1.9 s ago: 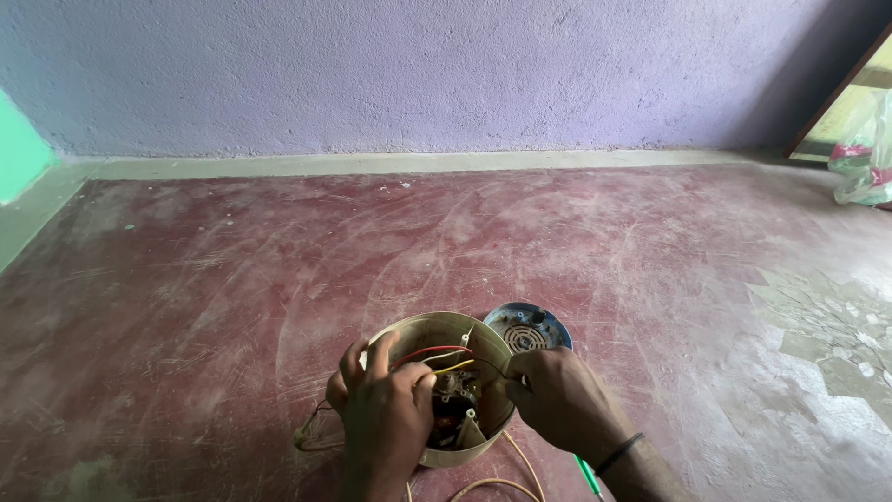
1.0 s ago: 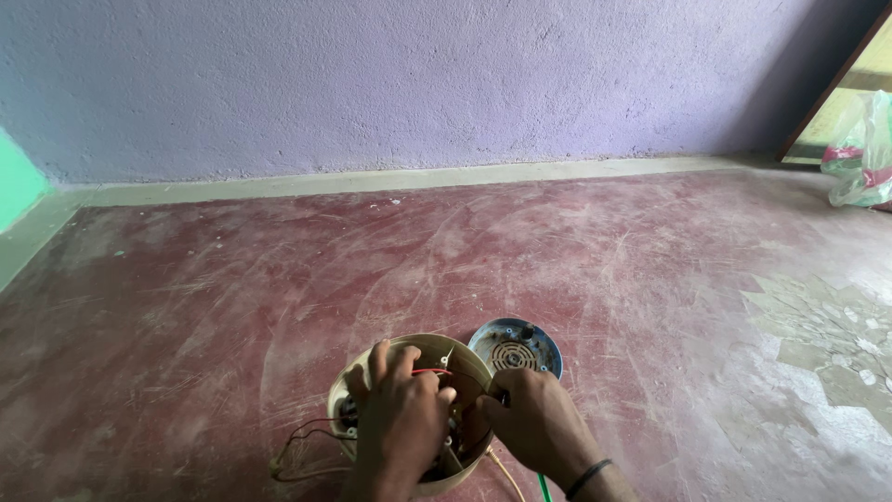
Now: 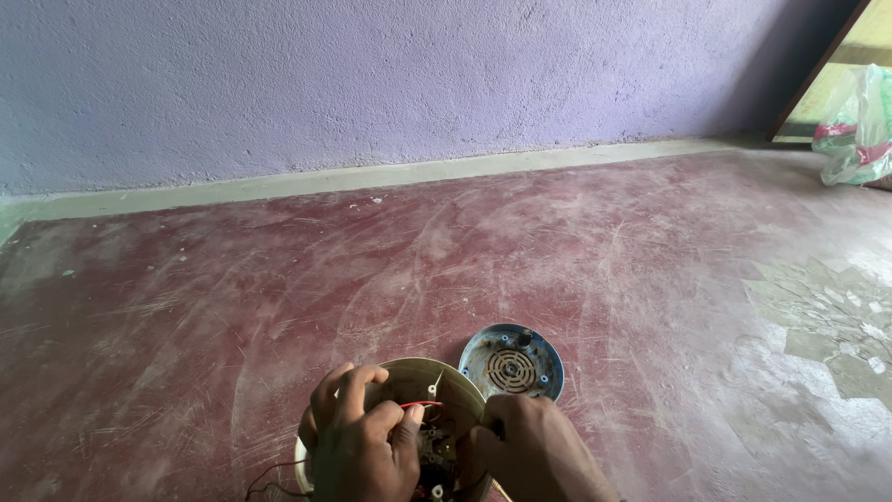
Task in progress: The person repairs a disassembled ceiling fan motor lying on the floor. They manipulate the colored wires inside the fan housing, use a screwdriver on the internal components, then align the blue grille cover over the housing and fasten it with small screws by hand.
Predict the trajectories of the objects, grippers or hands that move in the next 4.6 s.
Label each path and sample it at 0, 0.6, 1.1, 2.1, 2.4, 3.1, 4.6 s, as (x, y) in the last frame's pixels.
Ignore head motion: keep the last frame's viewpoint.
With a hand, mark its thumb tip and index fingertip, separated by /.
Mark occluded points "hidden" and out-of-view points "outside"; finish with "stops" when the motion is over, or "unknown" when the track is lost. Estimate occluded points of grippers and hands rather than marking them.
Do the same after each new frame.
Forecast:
bundle of red, yellow and white wires: (422, 409) (425, 413) (419, 419) (430, 426) (430, 428) (428, 418) (420, 404)
left hand: (420, 413)/(404, 423) (410, 426)/(398, 416) (400, 422)/(389, 429) (405, 414)/(396, 408) (398, 415)/(389, 410) (408, 407)/(397, 402) (412, 402)/(398, 394)
right hand: (481, 433)/(494, 430) (486, 423)/(504, 423) (491, 421)/(506, 428) (482, 423)/(500, 428) (487, 423)/(504, 426) (491, 437)/(518, 444) (488, 429)/(504, 432)

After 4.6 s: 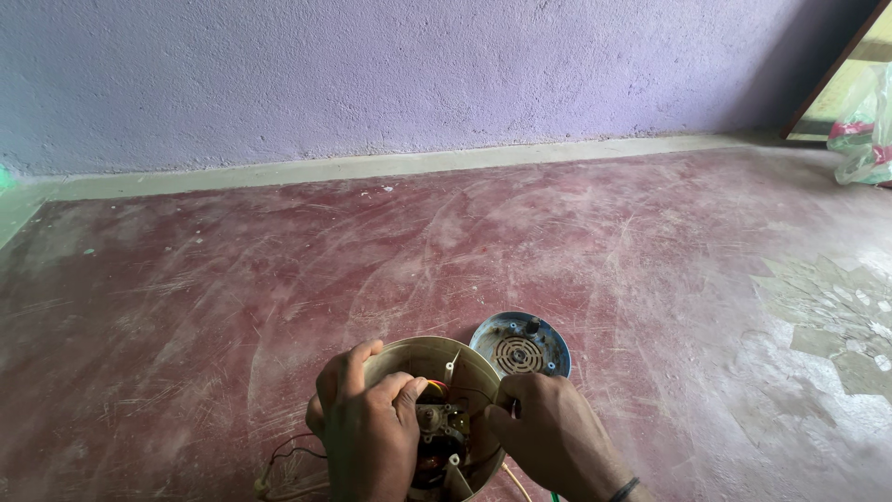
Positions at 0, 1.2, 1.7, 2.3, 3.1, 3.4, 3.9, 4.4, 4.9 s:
bundle of red, yellow and white wires: (429, 386) (429, 385) (411, 392) stops
left hand: (422, 383)/(409, 376) (425, 379)/(402, 377) (365, 377)/(342, 361) (370, 426)/(363, 380) (378, 424)/(368, 384) (358, 429)/(359, 406) (344, 423)/(335, 418) (340, 428)/(326, 432) (344, 426)/(358, 407)
right hand: (496, 412)/(511, 415) (501, 410)/(521, 421) (488, 407)/(504, 401) (462, 432)/(463, 418) (466, 435)/(463, 419) (469, 424)/(467, 416) (459, 433)/(463, 427) (453, 425)/(448, 407) (421, 421)/(431, 416)

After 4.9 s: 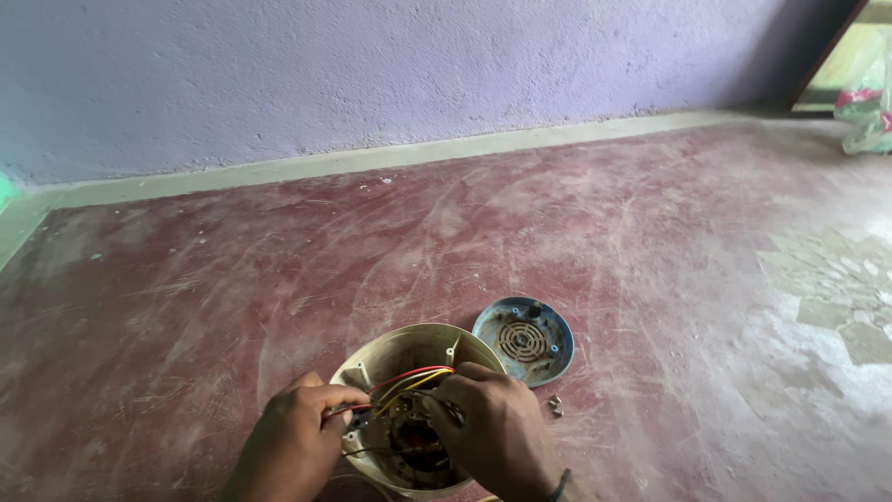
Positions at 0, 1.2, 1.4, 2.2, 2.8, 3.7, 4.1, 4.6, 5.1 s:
green screwdriver: hidden (559, 480) (549, 486) (549, 476) (558, 458) (535, 455) stops
left hand: (352, 415)/(365, 396) (339, 425)/(333, 408) (359, 413)/(352, 396) (402, 451)/(395, 418) (421, 417)/(413, 402) (419, 409)/(416, 371) (418, 392)/(414, 377) (406, 386)/(403, 377) (417, 400)/(413, 390)
right hand: (426, 407)/(436, 401) (456, 402)/(459, 397) (453, 403)/(455, 402) (468, 396)/(471, 387) (482, 396)/(477, 383) (463, 385)/(458, 373) (460, 386)/(457, 372) (464, 386)/(460, 370) (467, 387)/(463, 371)

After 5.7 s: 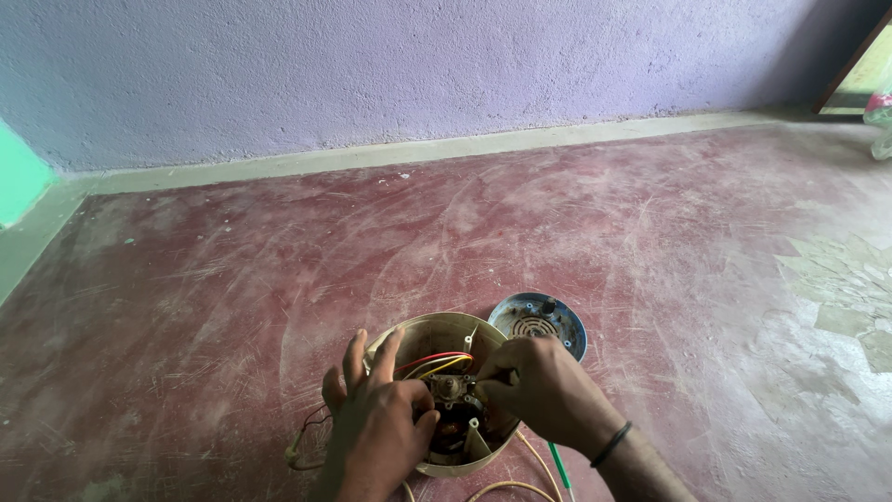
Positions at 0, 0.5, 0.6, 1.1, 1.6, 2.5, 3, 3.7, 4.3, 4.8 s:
green screwdriver: (553, 450) (549, 462) (547, 468) (544, 475) (546, 481) (546, 485) (543, 470) (536, 392) (538, 387) (554, 412)
left hand: (435, 423)/(425, 411) (438, 431)/(428, 413) (438, 429)/(429, 410) (440, 435)/(431, 414) (442, 433)/(434, 409) (419, 428)/(427, 410) (400, 421)/(418, 400) (413, 414)/(411, 403) stops
right hand: (488, 391)/(484, 376) (479, 395)/(477, 382) (475, 399)/(474, 390) (469, 401)/(465, 386) (471, 401)/(468, 394) (474, 404)/(462, 397) (473, 405)/(472, 397) (534, 298)/(524, 305) (540, 296)/(529, 303) (507, 330)/(506, 331)

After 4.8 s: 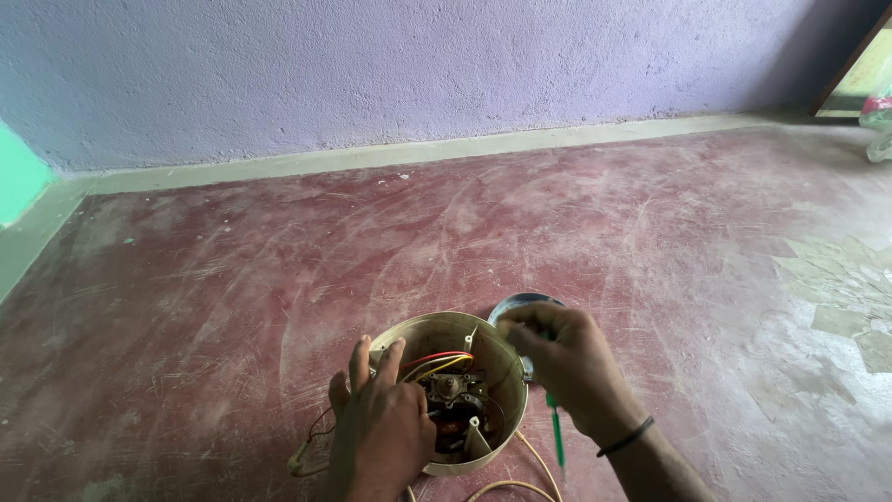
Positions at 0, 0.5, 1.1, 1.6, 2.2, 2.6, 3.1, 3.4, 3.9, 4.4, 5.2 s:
green screwdriver: (553, 411) (560, 435) (559, 443) (545, 450) (536, 329) (545, 328) (554, 326) (553, 323) (550, 339) (505, 344) (507, 345)
bundle of red, yellow and white wires: (435, 361) (438, 362) (436, 361) (436, 356) (436, 356) (425, 342) (420, 338) (420, 338) (425, 345) (433, 349) (438, 357)
left hand: (414, 419)/(415, 422) (418, 393)/(415, 387) (406, 399)/(401, 411) (417, 394)/(415, 386) (418, 373)/(414, 368) (350, 372)/(346, 368) (340, 360)/(338, 357) (356, 358)/(347, 351) (365, 362)/(357, 353) (399, 369)/(396, 357) (446, 414)/(437, 402)
right hand: (507, 330)/(505, 331) (486, 368)/(479, 344) (480, 371)/(473, 347) (473, 375)/(470, 357) (563, 309)/(554, 304) (586, 330)/(576, 316) (584, 329)/(571, 316) (585, 330)/(574, 316) (582, 342)/(569, 323) (519, 341)/(512, 328) (522, 325)/(517, 312)

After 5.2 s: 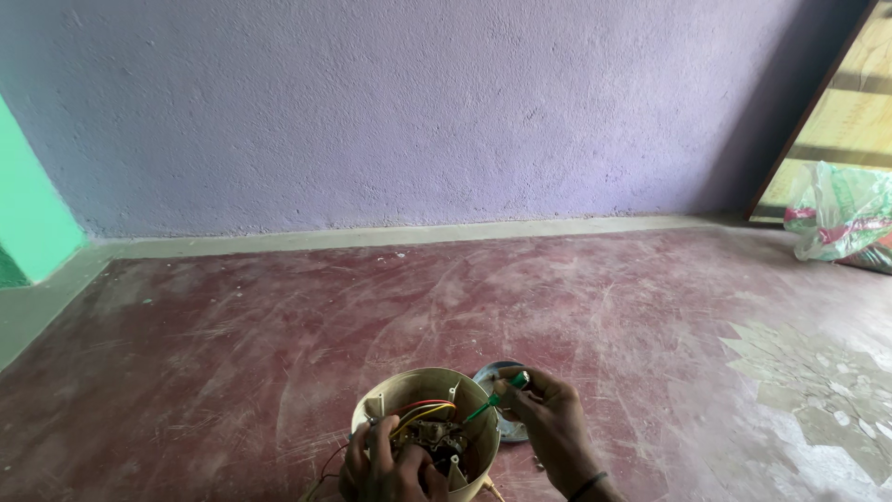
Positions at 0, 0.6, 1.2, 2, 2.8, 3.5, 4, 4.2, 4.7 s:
left hand: (429, 475)/(421, 463) (426, 477)/(415, 457) (418, 460)/(410, 447) (413, 449)/(408, 439) (414, 449)/(409, 438) (415, 453)/(410, 439) (415, 457)/(409, 445) stops
right hand: (499, 385)/(496, 374) (471, 403)/(473, 375) (470, 402)/(470, 360) (472, 407)/(469, 373) (484, 401)/(484, 347) (469, 396)/(472, 355) (467, 390)/(479, 380) (471, 409)/(466, 376) (469, 406)/(475, 354)

